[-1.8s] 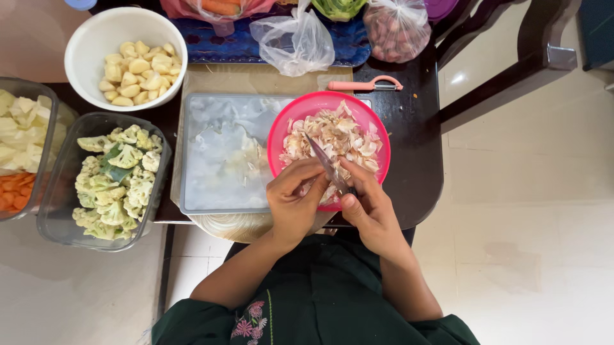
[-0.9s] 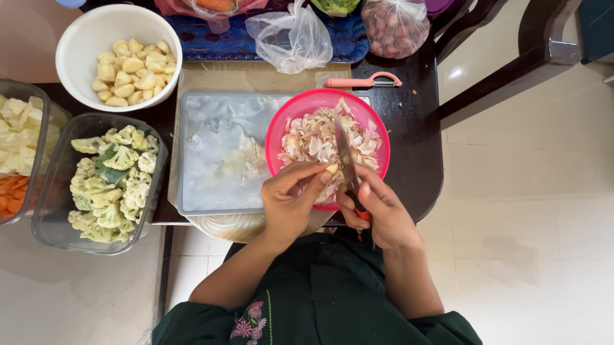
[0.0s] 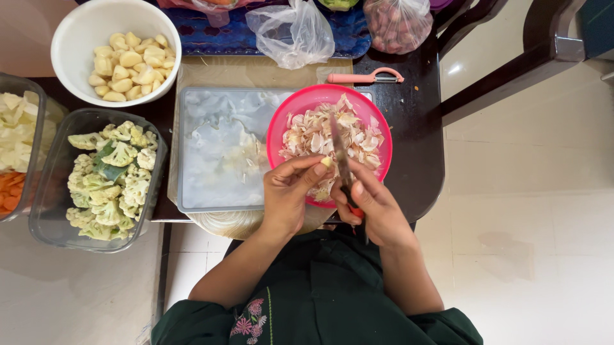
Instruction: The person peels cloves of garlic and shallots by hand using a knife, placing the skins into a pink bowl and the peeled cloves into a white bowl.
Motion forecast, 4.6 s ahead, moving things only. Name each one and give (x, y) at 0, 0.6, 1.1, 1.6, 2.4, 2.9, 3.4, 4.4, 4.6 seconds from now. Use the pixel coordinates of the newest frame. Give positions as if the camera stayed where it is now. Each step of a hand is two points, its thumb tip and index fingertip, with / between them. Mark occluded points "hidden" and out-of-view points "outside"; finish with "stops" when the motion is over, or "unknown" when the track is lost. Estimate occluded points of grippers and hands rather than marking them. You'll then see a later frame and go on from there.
knife with red and black handle: (344, 172) (331, 169) (342, 175) (341, 175) (338, 172) (339, 176) (341, 179) (343, 167) (352, 167)
left hand: (320, 171)/(321, 159) (318, 171)/(318, 162) (317, 168)/(318, 158) (317, 169)/(319, 159) (322, 169)/(317, 147) (321, 171)/(318, 150) (323, 178)/(322, 157) (318, 174)/(318, 156) (309, 165)/(315, 148)
right hand: (358, 182)/(335, 157) (344, 188)/(333, 160) (354, 184)/(335, 158) (357, 183)/(331, 161) (351, 180)/(330, 158) (351, 190)/(336, 155) (356, 189)/(334, 164) (357, 175)/(339, 155) (361, 168)/(349, 143)

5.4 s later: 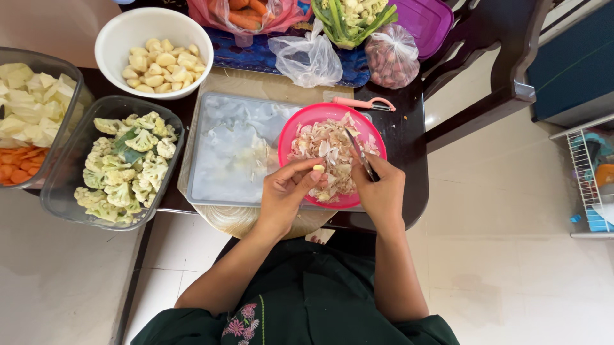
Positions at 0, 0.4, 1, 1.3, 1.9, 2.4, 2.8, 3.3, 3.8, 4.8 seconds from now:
knife with red and black handle: (367, 167) (366, 162) (359, 149) (376, 148) (390, 151) (405, 154) (403, 149) (383, 138) (373, 139) (412, 167)
white bowl of peeled garlic: (153, 54) (153, 54) (153, 54) (153, 54) (169, 47) (230, 42) (271, 117) (250, 96) (212, 61) (160, 59)
pink bowl of garlic skins: (332, 155) (332, 155) (332, 155) (332, 155) (332, 155) (332, 155) (332, 155) (332, 155) (332, 155) (359, 163)
left hand: (317, 174)/(321, 161) (318, 176)/(321, 161) (188, 71)/(209, 68) (204, 97)/(219, 93) (204, 63)/(202, 54) (243, 84)/(242, 64) (275, 155)/(282, 143) (263, 144)/(257, 117) (233, 95)/(231, 75) (329, 165)/(302, 127)
right hand: (357, 161)/(355, 158) (355, 162)/(355, 152) (347, 154)/(358, 147) (362, 147)/(371, 147) (378, 152)/(382, 155) (394, 156)/(393, 151) (388, 148)/(387, 148) (372, 139)/(375, 149) (365, 144)/(369, 142) (408, 165)/(410, 158)

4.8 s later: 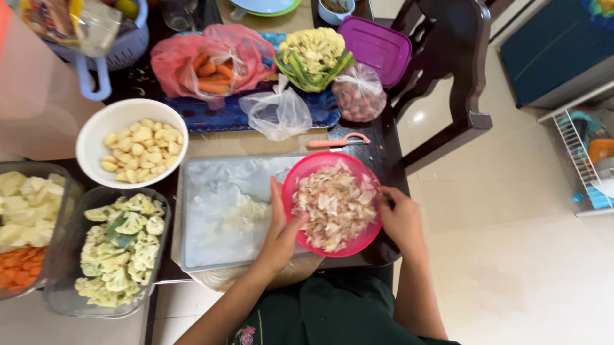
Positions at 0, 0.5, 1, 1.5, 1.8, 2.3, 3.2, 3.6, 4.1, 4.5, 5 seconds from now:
knife with red and black handle: (386, 196) (421, 190) (406, 194) (405, 194) (408, 192) (407, 193) (368, 204) (334, 218) (278, 180) (278, 193) (278, 193)
pink bowl of garlic skins: (333, 203) (379, 191) (392, 202) stops
clear plastic bag of shallots: (359, 93) (359, 93) (359, 93) (361, 93) (367, 93) (365, 97) (305, 168) (251, 202) (234, 214) (227, 210) (225, 226)
left hand: (302, 214)/(272, 180) (353, 200)/(337, 164) (364, 146)/(365, 123) (368, 112)/(361, 100) (372, 100)/(365, 77) (363, 97)/(368, 77) (293, 166)/(293, 158) (255, 211)/(250, 205) (223, 244)/(220, 230) (222, 246)/(207, 217) (234, 261)/(230, 236)
right hand: (381, 196)/(382, 188) (420, 195)/(423, 189) (406, 201)/(411, 188) (403, 202)/(408, 186) (405, 204)/(410, 186) (403, 204)/(410, 187) (363, 222)/(376, 189) (332, 239)/(343, 219) (285, 201)/(290, 179) (235, 243)/(241, 203) (266, 224)/(260, 208)

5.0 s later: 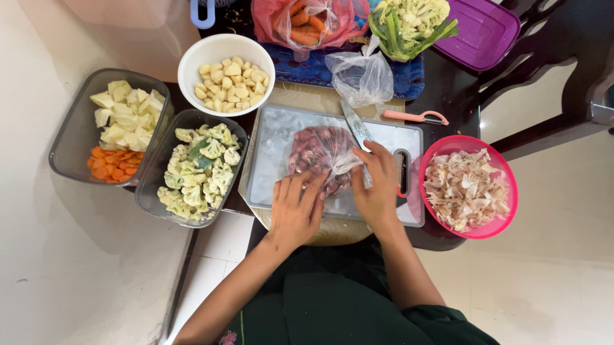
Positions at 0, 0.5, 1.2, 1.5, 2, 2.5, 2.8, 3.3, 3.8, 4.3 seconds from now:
clear plastic bag of shallots: (323, 159) (328, 154) (330, 149) (330, 150) (334, 150) (332, 151) (331, 152) (332, 151) (333, 156) (330, 158)
left hand: (321, 195)/(325, 170) (330, 171)/(334, 161) (334, 174)/(333, 164) (335, 171)/(334, 162) (334, 167)/(336, 161) (337, 174)/(338, 166) (335, 175)/(336, 166) (339, 174)/(337, 166) (335, 177)/(350, 158) (340, 176)/(344, 161)
right hand: (356, 170)/(356, 151) (354, 186)/(349, 174) (344, 164)/(342, 157) (343, 169)/(344, 163) (350, 169)/(352, 162) (347, 176)/(351, 166) (345, 173)/(349, 166) (343, 175)/(346, 165) (349, 183)/(348, 167) (350, 180)/(347, 169)

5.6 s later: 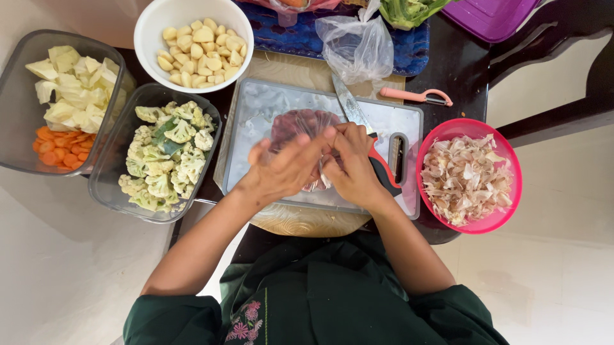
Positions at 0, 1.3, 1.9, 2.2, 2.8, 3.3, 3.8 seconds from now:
clear plastic bag of shallots: (307, 143) (317, 146) (322, 145) (317, 148) (318, 151) (317, 140) (320, 143)
left hand: (313, 155)/(317, 133) (324, 151)/(314, 150) (319, 153)/(309, 149) (312, 157)/(313, 151) (295, 157)/(300, 149) (272, 116)/(271, 113) (320, 170)/(319, 156)
right hand: (328, 163)/(326, 151) (335, 156)/(336, 153) (336, 155)/(338, 152) (340, 151)/(341, 150) (350, 146)/(349, 141) (371, 156)/(376, 154) (336, 174)/(339, 170)

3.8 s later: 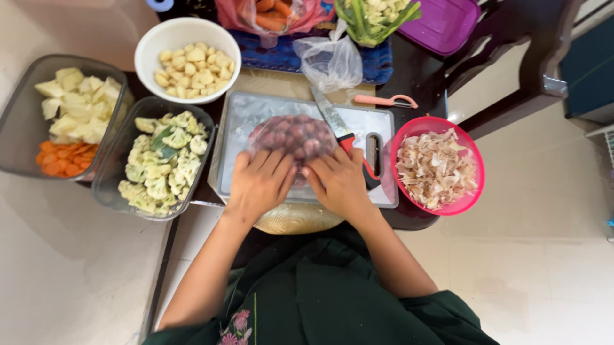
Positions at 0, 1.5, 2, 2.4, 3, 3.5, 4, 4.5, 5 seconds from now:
knife with red and black handle: (343, 136) (343, 136) (343, 134) (359, 157) (479, 169) (435, 159) (424, 162) (388, 171) (382, 180)
pink bowl of garlic skins: (437, 166) (437, 166) (437, 166) (437, 166) (430, 163) (393, 155) (391, 150) stops
small red shallot: hidden hidden hidden (309, 156) (386, 152) (352, 155) (374, 164) (367, 170) (362, 175)
left hand: (294, 167)/(292, 155) (282, 137)/(287, 125) (293, 150)/(285, 134) (318, 154)/(314, 145) (392, 153)/(393, 149) (366, 161)/(360, 153) (380, 170)/(377, 154) (373, 171)/(373, 163) (370, 171)/(376, 159)
right hand: (309, 170)/(312, 166) (357, 173)/(358, 155) (346, 167)/(355, 138) (360, 172)/(368, 153) (467, 184)/(472, 178) (429, 182)/(436, 167) (413, 180)/(418, 156) (390, 186)/(392, 157) (380, 195)/(383, 168)

